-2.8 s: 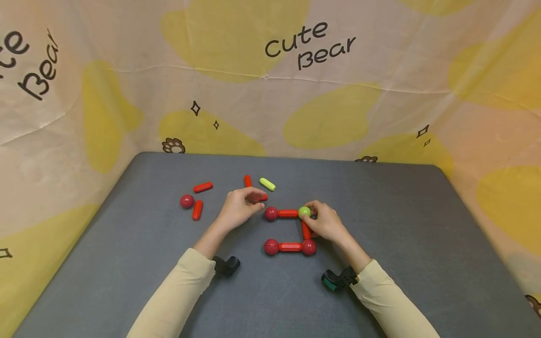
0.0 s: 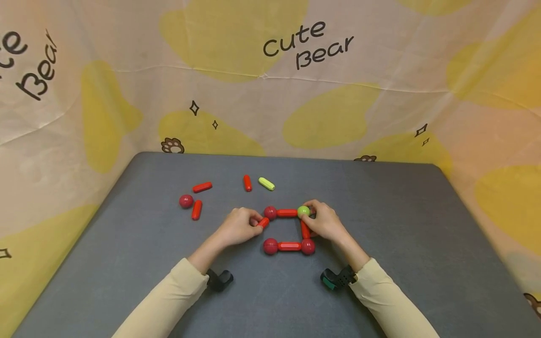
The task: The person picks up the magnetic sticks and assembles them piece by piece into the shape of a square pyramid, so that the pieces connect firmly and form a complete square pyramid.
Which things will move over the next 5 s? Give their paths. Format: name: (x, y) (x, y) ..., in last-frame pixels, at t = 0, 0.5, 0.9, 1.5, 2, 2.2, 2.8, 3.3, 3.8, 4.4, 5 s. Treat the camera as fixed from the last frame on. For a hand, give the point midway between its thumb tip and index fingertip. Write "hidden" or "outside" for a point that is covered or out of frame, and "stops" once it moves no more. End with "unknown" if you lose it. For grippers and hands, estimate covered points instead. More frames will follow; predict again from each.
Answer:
red magnetic stick: (197, 209) (197, 209) (197, 209) (197, 209) (197, 209) (197, 209) (197, 209) (197, 208) (197, 207) (205, 211) (209, 212)
left hand: (258, 226) (262, 223) (266, 223) (268, 226) (269, 226) (270, 225) (246, 219) (208, 205) (194, 206) (202, 209) (207, 211)

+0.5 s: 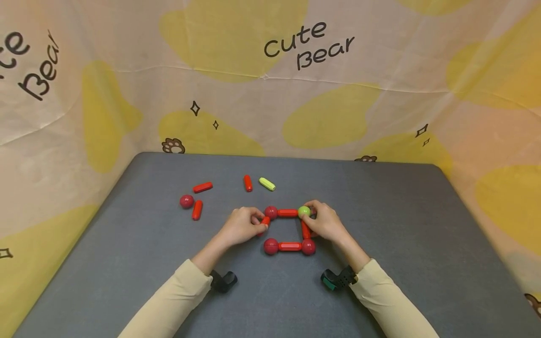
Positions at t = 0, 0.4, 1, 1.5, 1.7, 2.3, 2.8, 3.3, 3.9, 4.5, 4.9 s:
red magnetic stick: (198, 210) (198, 210) (198, 210) (198, 210) (198, 210) (198, 210) (198, 209) (198, 207) (206, 211) (210, 212) (221, 209)
left hand: (263, 223) (267, 223) (269, 226) (270, 226) (270, 225) (247, 219) (209, 205) (195, 206) (203, 209) (207, 211) (219, 209)

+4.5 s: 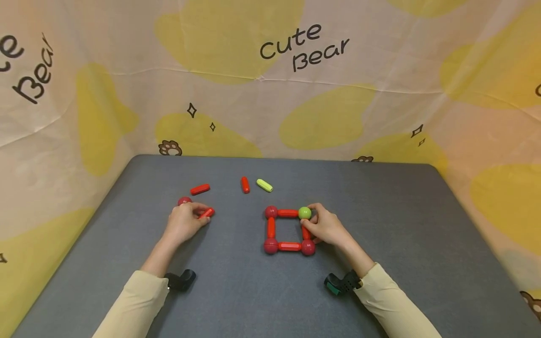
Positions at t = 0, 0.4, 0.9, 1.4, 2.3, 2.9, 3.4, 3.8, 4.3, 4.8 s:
red magnetic ball: (271, 212) (271, 210) (272, 209) (271, 209) (271, 209) (271, 209) (271, 209) (264, 216) (261, 225) (261, 227)
red magnetic stick: (271, 228) (271, 226) (272, 224) (272, 222) (272, 222) (272, 222) (271, 223) (272, 229) (274, 237) (275, 238)
red magnetic stick: (207, 214) (218, 211) (243, 214) (264, 224) (272, 232) (273, 233) (275, 232) (284, 236) (290, 240) (292, 241)
left hand: (205, 213) (217, 211) (241, 215) (263, 228) (266, 231) (265, 209) (269, 208) (263, 215) (260, 225) (260, 228)
right hand: (301, 216) (301, 214) (301, 213) (301, 213) (304, 213) (304, 228) (303, 228) (305, 223) (303, 219) (302, 219)

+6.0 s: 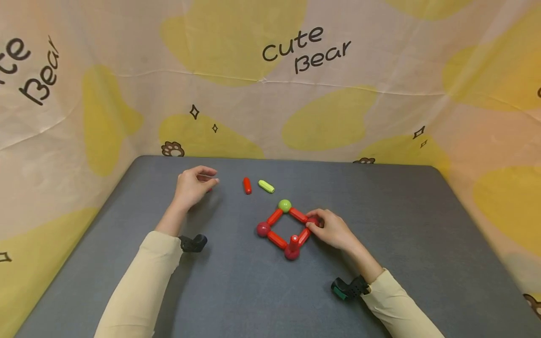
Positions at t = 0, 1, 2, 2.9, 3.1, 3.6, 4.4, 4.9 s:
red magnetic stick: (293, 242) (293, 242) (293, 242) (293, 242) (293, 242) (293, 242) (294, 242) (304, 237)
red magnetic stick: hidden (205, 189) (229, 180) (255, 202) (259, 208) (264, 218) (264, 219) (266, 225)
left hand: (213, 177) (203, 186) (227, 180) (254, 202) (258, 208) (262, 218) (260, 225) (264, 234)

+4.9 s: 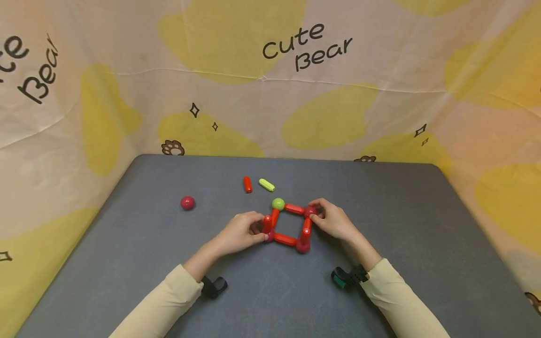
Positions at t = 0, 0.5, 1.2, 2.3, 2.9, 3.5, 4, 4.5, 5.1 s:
red magnetic ball: (269, 236) (276, 242) (276, 243) (286, 249) (296, 252) stops
red magnetic stick: (285, 239) (293, 240) (294, 240) (301, 237) (307, 235) stops
red magnetic stick: (305, 236) (314, 229) (314, 229) (317, 219) (318, 215) stops
red magnetic stick: (267, 223) (273, 230) (275, 230) (286, 238) (296, 241) stops
left hand: (264, 233) (270, 239) (265, 212) (266, 217) (265, 226) (256, 202) (246, 181) (244, 179) (246, 185)
right hand: (308, 211) (303, 205) (314, 225) (313, 227) (313, 222) stops

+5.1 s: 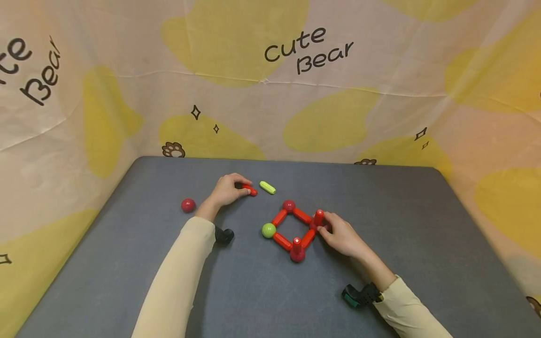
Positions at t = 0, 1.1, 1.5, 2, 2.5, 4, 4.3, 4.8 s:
red magnetic ball: (298, 255) (298, 255) (298, 255) (298, 255) (298, 255) (312, 245) stops
red magnetic stick: (309, 238) (309, 238) (309, 238) (309, 238) (309, 238) (307, 225) stops
red magnetic stick: (319, 218) (319, 218) (319, 218) (319, 218) (319, 218) (305, 202) stops
red magnetic stick: (297, 244) (297, 244) (297, 244) (297, 244) (297, 244) (312, 235) stops
red magnetic stick: (249, 190) (254, 196) (259, 201) (266, 210) (270, 221) (275, 238) stops
left hand: (247, 187) (251, 198) (257, 204) (265, 214) (268, 224) (271, 248) (266, 238) (269, 211)
right hand: (313, 224) (313, 224) (314, 224) (314, 224) (314, 224) (302, 210) (305, 212) (312, 232)

